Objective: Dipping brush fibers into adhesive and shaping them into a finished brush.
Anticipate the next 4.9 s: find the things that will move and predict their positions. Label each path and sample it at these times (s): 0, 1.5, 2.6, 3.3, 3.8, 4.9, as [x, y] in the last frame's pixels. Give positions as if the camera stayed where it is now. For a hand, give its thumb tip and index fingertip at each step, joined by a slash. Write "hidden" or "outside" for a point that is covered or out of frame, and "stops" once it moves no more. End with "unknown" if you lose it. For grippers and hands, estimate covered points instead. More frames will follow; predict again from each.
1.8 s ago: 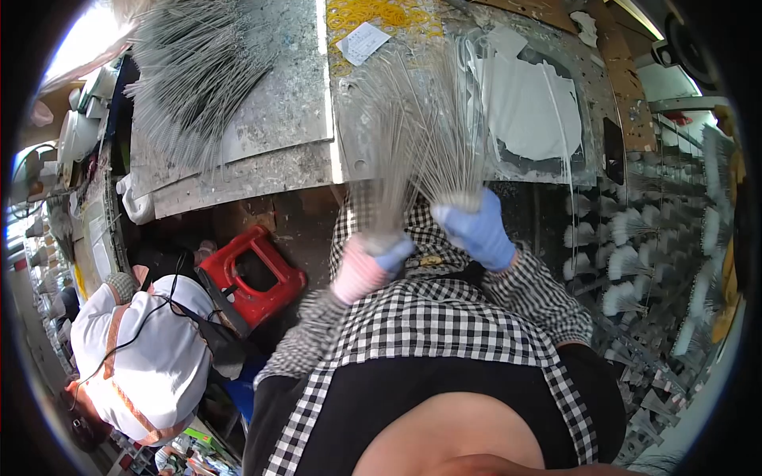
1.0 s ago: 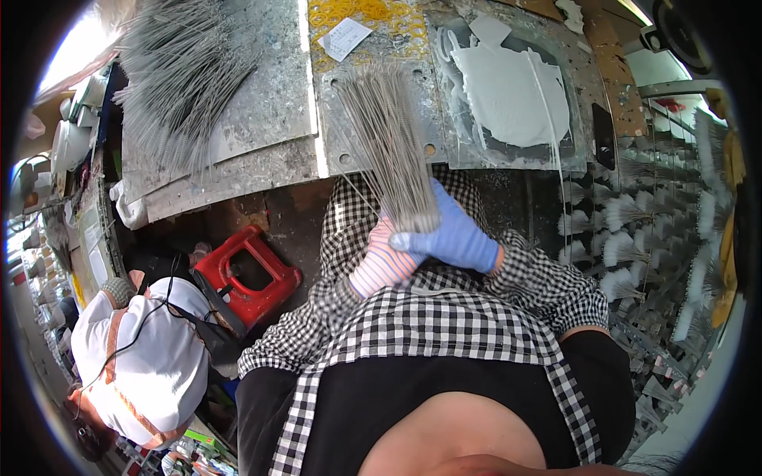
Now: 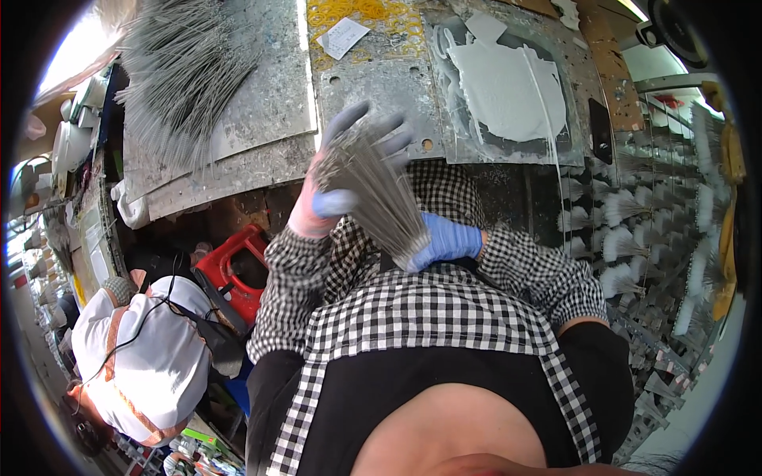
bundle of gray brush fibers: [375, 200] [350, 22] [355, 79] [384, 132] [392, 218] [393, 161]
left hand: [354, 201]/[372, 106] [385, 72]/[414, 52] [405, 87]/[381, 56] [354, 137]/[392, 108] [403, 219]/[403, 193] [436, 247]/[422, 209]
right hand: [405, 266]/[392, 246] [258, 131]/[222, 53] [353, 149]/[368, 67] [378, 187]/[372, 112] [393, 243]/[387, 183] [398, 236]/[394, 196]

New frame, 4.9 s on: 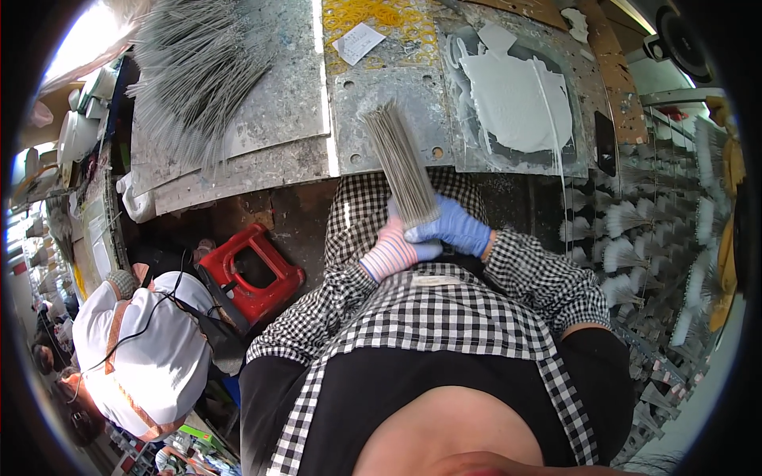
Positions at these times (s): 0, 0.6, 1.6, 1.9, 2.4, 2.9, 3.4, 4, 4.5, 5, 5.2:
bundle of gray brush fibers: [401, 167] [402, 197] [404, 68] [401, 54] [385, 57] [411, 34] [474, 61] [531, 95] [521, 97] stops
left hand: [440, 252]/[427, 215] [440, 222]/[433, 142] [443, 76]/[429, 49] [474, 70]/[460, 19] [437, 43]/[414, 32] [472, 45]/[464, 4] [437, 71]/[435, 50] [594, 91]/[579, 75] [570, 96]/[562, 82] [574, 111]/[573, 91] [573, 109]/[572, 91]
right hand: [404, 240]/[401, 201] [412, 247]/[406, 176] [372, 127]/[370, 80] [386, 156]/[380, 80] [363, 122]/[386, 87] [368, 102]/[373, 67] [361, 113]/[358, 77] [505, 90]/[522, 69] [497, 96]/[512, 75] stops

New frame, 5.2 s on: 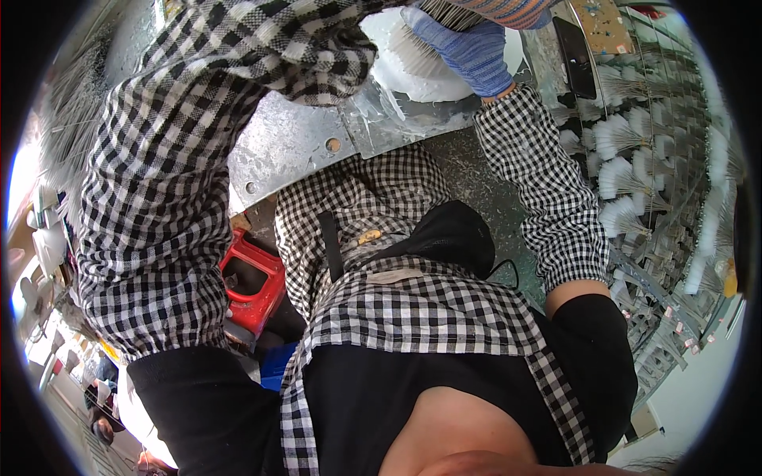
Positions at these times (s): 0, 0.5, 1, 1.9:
bundle of gray brush fibers: [438, 30] [436, 36] [512, 14] [143, 80]
left hand: [511, 27]/[505, 0] [503, 17]/[491, 1] [528, 80]/outside [176, 63]/[170, 63]
right hand: [406, 37]/[421, 1] [409, 40]/[418, 9] [395, 40]/outside outside

